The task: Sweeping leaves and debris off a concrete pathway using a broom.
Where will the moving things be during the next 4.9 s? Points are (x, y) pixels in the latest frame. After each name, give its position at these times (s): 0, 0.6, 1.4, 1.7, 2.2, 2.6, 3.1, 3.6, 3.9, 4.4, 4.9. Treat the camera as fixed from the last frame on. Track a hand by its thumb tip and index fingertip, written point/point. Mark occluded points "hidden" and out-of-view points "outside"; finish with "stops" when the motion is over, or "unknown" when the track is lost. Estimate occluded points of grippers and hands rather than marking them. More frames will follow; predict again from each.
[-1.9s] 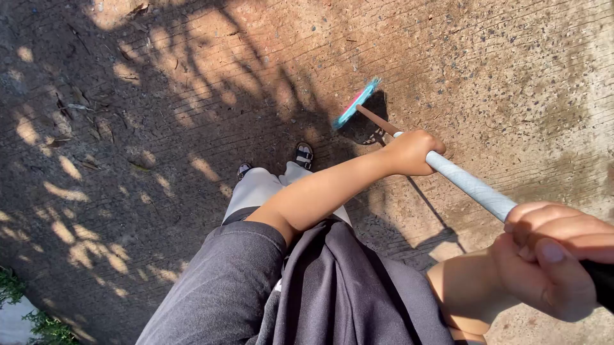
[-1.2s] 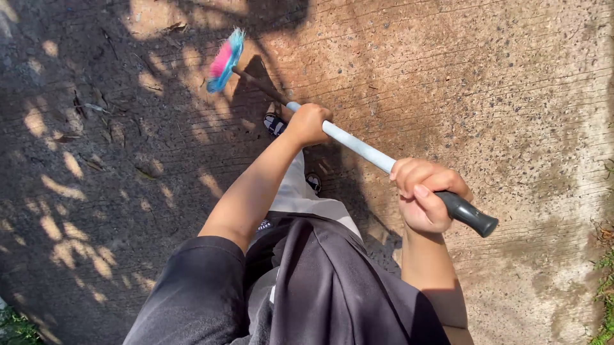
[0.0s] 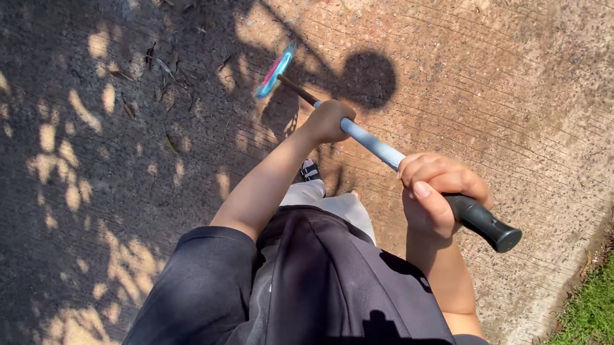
broom with blue and pink bristles: (350, 128) (327, 49) outside outside outside outside outside outside outside outside outside
left hand: (345, 129)/(345, 127) (335, 69)/(333, 71) outside outside outside outside outside outside outside outside outside
right hand: (417, 188)/(425, 199) (364, 25)/(381, 27) outside outside outside outside outside outside unknown

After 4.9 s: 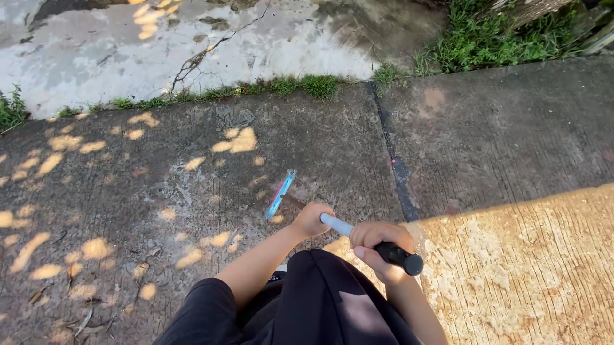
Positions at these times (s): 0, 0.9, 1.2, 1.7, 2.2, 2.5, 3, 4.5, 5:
broom with blue and pink bristles: (328, 219) (333, 141) (324, 129) (302, 134) (282, 158) (280, 169) (283, 172) (221, 233) (194, 268)
left hand: (327, 222)/(322, 225) (327, 155)/(323, 161) (321, 150)/(323, 152) (300, 149)/(302, 156) (282, 168)/(282, 171) (279, 180)/(280, 179) (281, 181)/(282, 180) (228, 218)/(236, 227) (208, 244)/(212, 252)
right hand: (355, 249)/(369, 255) (361, 121)/(376, 127) (355, 96)/(368, 97) (337, 90)/(348, 85) (313, 104)/(319, 97) (312, 114)/(315, 107) (316, 121)/(320, 113) (224, 225)/(234, 208) (182, 283)/(191, 263)

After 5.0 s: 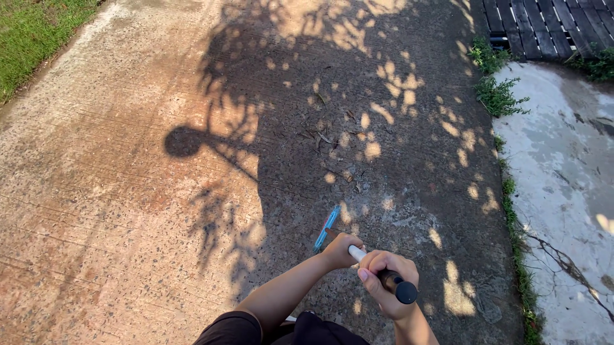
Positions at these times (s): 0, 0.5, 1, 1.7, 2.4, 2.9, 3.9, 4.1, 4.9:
broom with blue and pink bristles: (355, 252) (334, 224) (337, 184) (393, 146) (403, 108) (321, 101) (332, 83) (324, 90) (413, 64)
left hand: (364, 255)/(356, 257) (346, 218)/(334, 227) (339, 193)/(330, 199) (388, 172)/(380, 172) (403, 141)/(394, 143) (318, 126)/(313, 125) (330, 105)/(325, 111) (320, 112)/(315, 116) (406, 98)/(409, 97)
right hand: (361, 269)/(375, 280) (326, 245)/(340, 260) (343, 186)/(354, 197) (426, 118)/(429, 134) (435, 69)/(441, 74) (342, 76)/(342, 85) (356, 59)/(359, 68) (345, 69)/(348, 76) (460, 25)/(462, 30)

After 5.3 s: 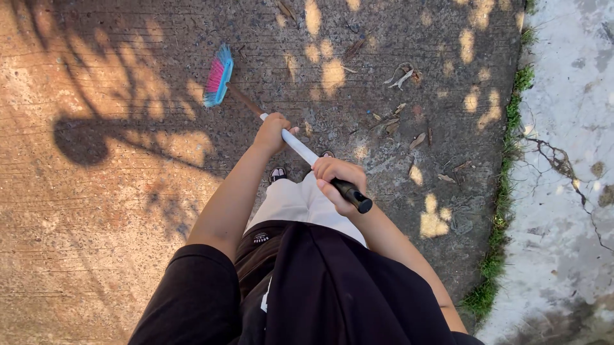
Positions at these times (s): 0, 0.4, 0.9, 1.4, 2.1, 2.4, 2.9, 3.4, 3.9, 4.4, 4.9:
broom with blue and pink bristles: (289, 137) (425, 173) (346, 71) outside outside outside (440, 87) (383, 127) (360, 155) (437, 211) (229, 182)
dry fallen leaves: (403, 105) (435, 119) (465, 145) stops
left hand: (296, 127)/(289, 132) (442, 167)/(420, 170) (357, 72)/(341, 89) (334, 30)/(314, 39) (361, 7)/(347, 23) (302, 18)/(294, 21) (442, 119)/(422, 111) (379, 126)/(361, 134) (360, 146)/(349, 156) (455, 195)/(432, 201) (246, 160)/(241, 169)
right hand: (320, 176)/(328, 189) (408, 207)/(418, 233) (419, 130)/(429, 145) outside/(338, 6) outside outside (411, 67)/(412, 98) (493, 204)/(498, 210) (410, 203)/(421, 221) (448, 335)/outside (250, 236)/(266, 242)

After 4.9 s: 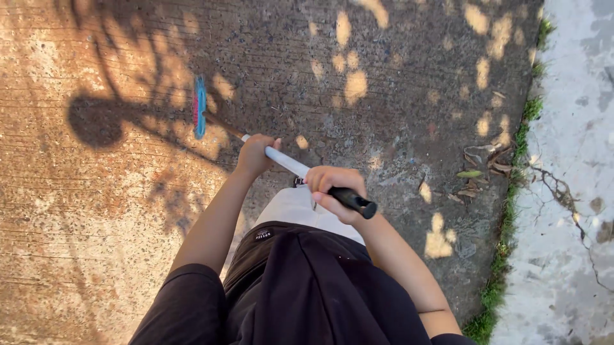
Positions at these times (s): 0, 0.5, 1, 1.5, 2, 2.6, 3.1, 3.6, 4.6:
broom with blue and pink bristles: (273, 154) (383, 194) (473, 268) (346, 256) (423, 302) (339, 328) outside outside outside
left hand: (280, 144)/(273, 153) (384, 175)/(373, 184) (466, 235)/(442, 238) (335, 226)/(328, 237) (439, 277)/(423, 279) (336, 281)/(326, 294) (435, 322)/(420, 325) outside outside
right hand: (312, 192)/(324, 203) (406, 245)/(419, 263) outside (408, 322)/(419, 326) outside outside outside outside outside

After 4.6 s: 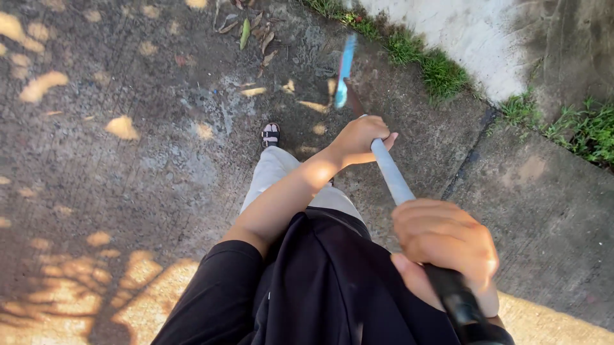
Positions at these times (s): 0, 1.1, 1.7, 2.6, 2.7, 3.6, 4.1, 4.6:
broom with blue and pink bristles: (380, 150) (324, 52) (230, 29) outside (385, 14) outside outside outside
dry fallen leaves: (249, 34) outside (416, 39) stops
left hand: (393, 135)/(372, 146) (358, 67)/(328, 77) (242, 48)/(228, 56) (409, 31)/(384, 45) (362, 40)/(347, 46) (434, 3)/(405, 16) outside outside
right hand: (389, 257)/(410, 266) (273, 110)/(289, 122) (247, 26)/(262, 49) (574, 1)/(550, 36) (490, 12)/(479, 34) outside outside outside

